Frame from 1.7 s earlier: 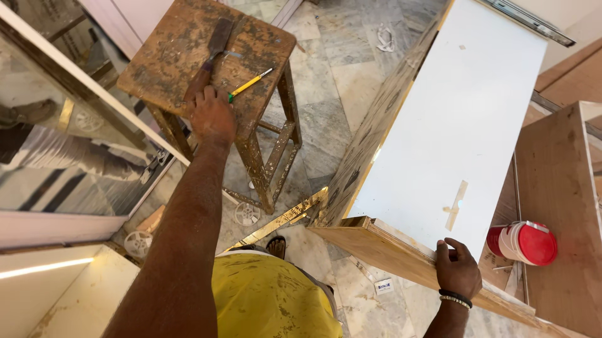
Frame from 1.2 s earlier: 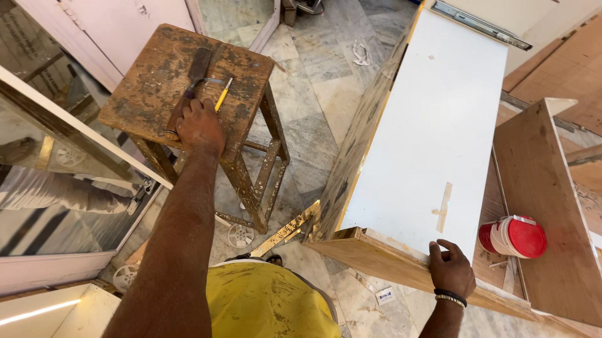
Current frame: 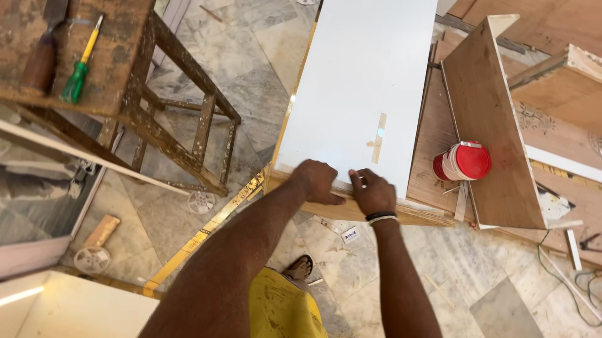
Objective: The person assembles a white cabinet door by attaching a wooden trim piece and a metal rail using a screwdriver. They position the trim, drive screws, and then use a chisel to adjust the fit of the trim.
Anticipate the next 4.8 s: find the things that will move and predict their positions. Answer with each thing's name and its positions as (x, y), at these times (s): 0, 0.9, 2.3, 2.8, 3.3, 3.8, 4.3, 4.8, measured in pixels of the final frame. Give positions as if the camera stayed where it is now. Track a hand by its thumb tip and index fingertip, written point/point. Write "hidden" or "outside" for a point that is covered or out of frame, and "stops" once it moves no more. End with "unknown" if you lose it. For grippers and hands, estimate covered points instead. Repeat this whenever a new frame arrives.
wooden-handled chisel: (47, 39) (47, 39) hidden outside (460, 158) (455, 189) (402, 213) (403, 206)
left hand: (340, 206)/(327, 183) (345, 205)/(329, 171) (62, 52)/(35, 57) (221, 6)/(211, 15) (474, 200)/(462, 183) (388, 221)/(378, 213) (451, 180)/(443, 149) (474, 179)/(448, 197)
right hand: (356, 173)/(361, 177) (409, 191)/(408, 193) (383, 167)/(384, 161) (351, 130)/(352, 116) (467, 170)/(455, 167) (448, 193)/(431, 181) (466, 221)/(451, 215) (473, 216)/(463, 218)

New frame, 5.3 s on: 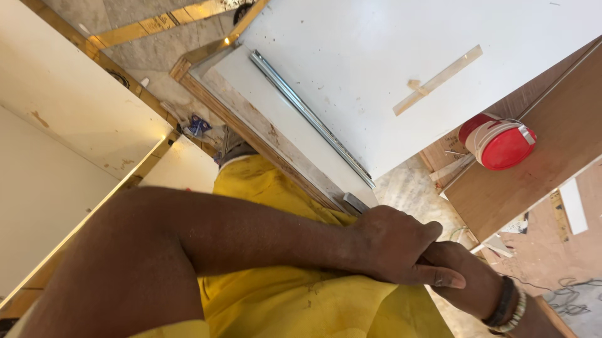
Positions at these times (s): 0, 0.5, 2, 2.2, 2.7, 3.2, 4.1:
wooden-handled chisel: (357, 206) (356, 206) (343, 188) (352, 200) (352, 199) (391, 199) (272, 269)
left hand: (454, 287)/(414, 242) (452, 288)/(409, 244) (444, 270)/(397, 242) (459, 281)/(409, 248) (447, 282)/(410, 242) (296, 201)/(293, 165) (246, 188)/(304, 144)
right hand: (422, 273)/(407, 264) (406, 275)/(398, 264) (394, 252)/(395, 246) (413, 269)/(410, 259) (407, 268)/(397, 254) (389, 199)/(394, 161) (268, 272)/(317, 278)

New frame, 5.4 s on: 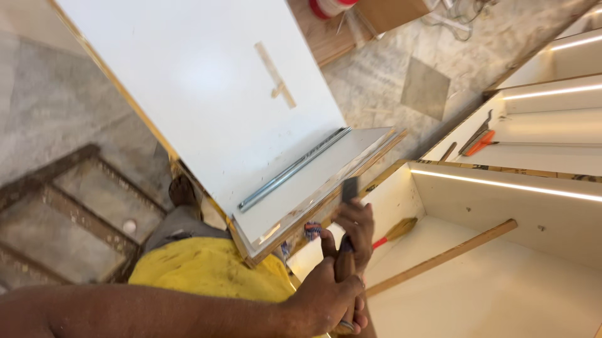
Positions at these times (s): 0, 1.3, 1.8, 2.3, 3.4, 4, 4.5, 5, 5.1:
wooden-handled chisel: (348, 246) (317, 230) (318, 232) (318, 230) hidden (250, 143) (257, 150) stops
left hand: (360, 279)/(357, 289) (334, 262)/(325, 277) (336, 261)/(328, 280) (337, 263)/(329, 281) (298, 249)/(282, 205) (278, 241)/(273, 216) (309, 224)/(282, 221) (323, 189)/(316, 185) (324, 187)/(318, 183)
right hand: (321, 226)/(333, 220) (303, 193)/(309, 222) (306, 192)/(312, 220) (305, 191)/(311, 218) (293, 177)/(303, 184) (254, 141)/(247, 143) (319, 182)/(320, 176) (332, 182)/(328, 179) (341, 174)/(338, 168)

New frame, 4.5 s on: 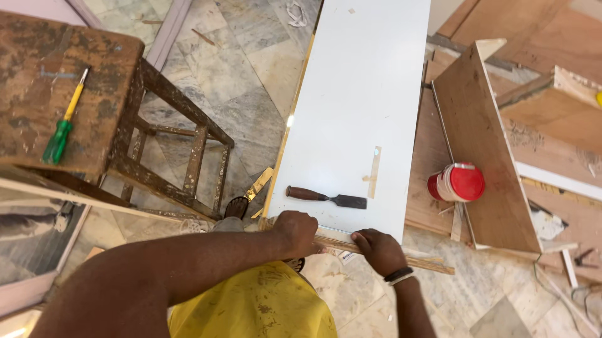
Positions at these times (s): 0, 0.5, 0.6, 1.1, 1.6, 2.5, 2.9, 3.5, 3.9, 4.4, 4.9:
left hand: (322, 253)/(306, 235) (354, 242)/(350, 237) (356, 241)/(353, 237) (369, 243)/(362, 240) (363, 242)/(359, 240) (396, 251)/(385, 247) (412, 264)/(411, 257) (422, 279)/(434, 254) (400, 279)/(416, 252) (334, 254)/(343, 229) (298, 247)/(292, 225)
right hand: (355, 234)/(358, 239) (367, 235)/(364, 234) (378, 235)/(379, 232) (390, 238)/(386, 243) (395, 236)/(385, 241) (440, 230)/(442, 227) (474, 275)/(484, 276) (467, 268)/(450, 259) (467, 263)/(452, 259) (453, 243)/(452, 244) (331, 239)/(335, 227)

